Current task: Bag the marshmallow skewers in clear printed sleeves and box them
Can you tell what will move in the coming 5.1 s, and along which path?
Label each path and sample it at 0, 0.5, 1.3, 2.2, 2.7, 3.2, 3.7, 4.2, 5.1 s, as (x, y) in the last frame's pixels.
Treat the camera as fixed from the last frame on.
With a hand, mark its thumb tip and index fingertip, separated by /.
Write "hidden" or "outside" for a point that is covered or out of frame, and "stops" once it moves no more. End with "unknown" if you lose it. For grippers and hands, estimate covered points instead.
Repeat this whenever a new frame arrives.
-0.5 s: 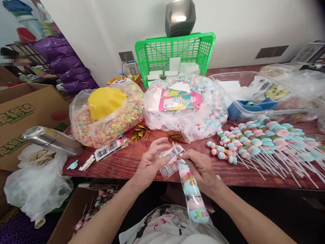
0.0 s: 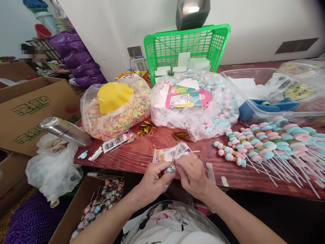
pastel marshmallow skewer: (232, 158) (232, 158) (232, 156) (223, 163) (225, 167) (225, 165) (203, 169) (188, 166) (190, 169)
clear printed sleeve: hidden (177, 158) (173, 152) (173, 159) (173, 160) (170, 158) (168, 159) (170, 162) (177, 171)
right hand: (177, 167)/(177, 172) (183, 171)/(182, 177) (252, 156)/(252, 163) (257, 169)/(249, 172) (253, 174)/(246, 176) (257, 179)/(251, 175) (230, 180)/(224, 181) (212, 172)/(206, 174) (218, 173)/(207, 171)

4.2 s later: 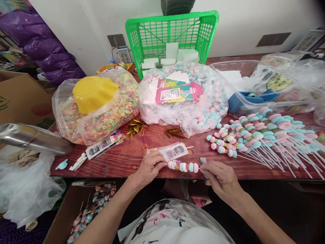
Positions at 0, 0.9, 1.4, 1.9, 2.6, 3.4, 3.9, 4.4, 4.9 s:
pastel marshmallow skewer: (183, 167) (187, 171) (190, 180) (193, 181) (190, 186) (186, 179) (184, 176) (190, 184) (173, 209)
clear printed sleeve: (164, 163) (172, 172) (177, 178) (178, 178) (182, 183) (183, 178) (182, 178) (187, 185) (170, 207)
left hand: (167, 163)/(168, 165) (186, 186)/(183, 175) (198, 201)/(184, 185) (192, 198)/(189, 169) (196, 203)/(185, 189) (190, 165)/(186, 171) (183, 161)/(185, 158) (192, 165)/(188, 176) (193, 186)/(189, 198)
right hand: (207, 170)/(201, 172) (213, 171)/(203, 170) (217, 181)/(206, 182) (221, 184)/(210, 185) (216, 188)/(204, 186) (195, 168)/(192, 166) (191, 165)/(187, 166) (195, 162)/(189, 162) (202, 182)/(191, 183)

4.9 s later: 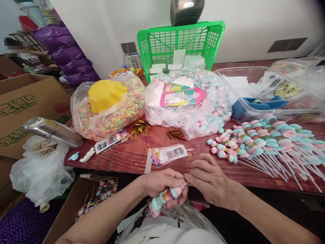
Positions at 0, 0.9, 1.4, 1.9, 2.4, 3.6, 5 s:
pastel marshmallow skewer: (166, 199) (148, 175) (120, 173) (136, 170) (135, 174) (171, 164) (167, 204)
clear printed sleeve: (164, 200) (148, 175) (120, 173) (136, 170) (135, 174) (171, 164) (167, 204)
gold twist tie: hidden hidden hidden (163, 136) hidden (176, 155) (190, 196)
left hand: (186, 182)/(183, 194) (155, 173)/(153, 181) (125, 159)/(128, 164) (142, 154)/(145, 159) (141, 159)/(145, 162) (175, 155)/(174, 167) (188, 218)/(185, 216)
right hand: (196, 181)/(185, 180) (159, 168)/(160, 176) (151, 135)/(151, 137) (170, 138)/(167, 140) (166, 139)/(167, 141) (181, 159)/(177, 152) (197, 211)/(184, 205)

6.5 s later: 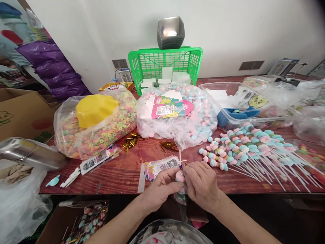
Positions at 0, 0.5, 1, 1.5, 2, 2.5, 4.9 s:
pastel marshmallow skewer: (180, 186) (147, 198) hidden hidden hidden hidden hidden
pastel marshmallow skewer: (212, 156) (212, 156) (214, 162) (216, 165) (207, 169) (214, 170) (216, 176)
clear printed sleeve: (180, 188) (147, 198) hidden hidden hidden hidden hidden
gold twist tie: (182, 166) (158, 199) hidden hidden hidden hidden hidden
left hand: (186, 184)/(188, 174) (150, 198)/(155, 200) unknown
right hand: (188, 175)/(182, 176) (164, 199)/(162, 201) (231, 167)/(227, 165) (241, 172)/(233, 170) (225, 167)/(221, 175) (236, 169)/(231, 171) (238, 182)/(235, 181)

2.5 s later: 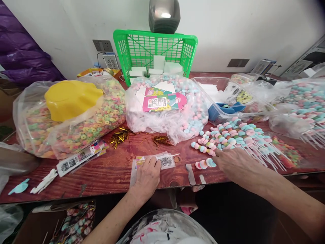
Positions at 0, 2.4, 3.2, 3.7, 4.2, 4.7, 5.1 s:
pastel marshmallow skewer: (206, 163) (208, 169) (216, 166) (214, 167) (211, 168) (215, 167) (216, 168)
right hand: (225, 161)/(221, 164) (226, 172)/(223, 172) (240, 166)/(235, 167) unknown

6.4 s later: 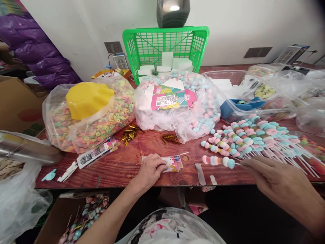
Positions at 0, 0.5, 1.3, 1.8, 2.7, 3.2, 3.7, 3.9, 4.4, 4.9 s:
pastel marshmallow skewer: (218, 161) (188, 168) (187, 167) (180, 164) (191, 178) (191, 182) (190, 181) (192, 182) (182, 178) (179, 188)
clear printed sleeve: (168, 162) (167, 163) (167, 164) (167, 164) (183, 180) (187, 182) (190, 181) (192, 182) (182, 180) (178, 191)
left hand: (166, 165)/(166, 167) (165, 163)/(165, 167) (166, 164)/(167, 166) (165, 164)/(167, 166) (190, 189)/(192, 156) (201, 210)/(192, 151) (204, 202)/(197, 190) (209, 198)/(202, 184) (187, 159)/(190, 166) (189, 170)/(191, 183)
right hand: (250, 166)/(240, 164) (217, 177)/(210, 175) (214, 178)/(208, 176) (207, 169)/(199, 167) (216, 173)/(217, 182) (212, 179)/(207, 183) (215, 180)/(208, 184) (208, 174)/(202, 179) (203, 158)/(198, 151) (189, 163)/(185, 166)

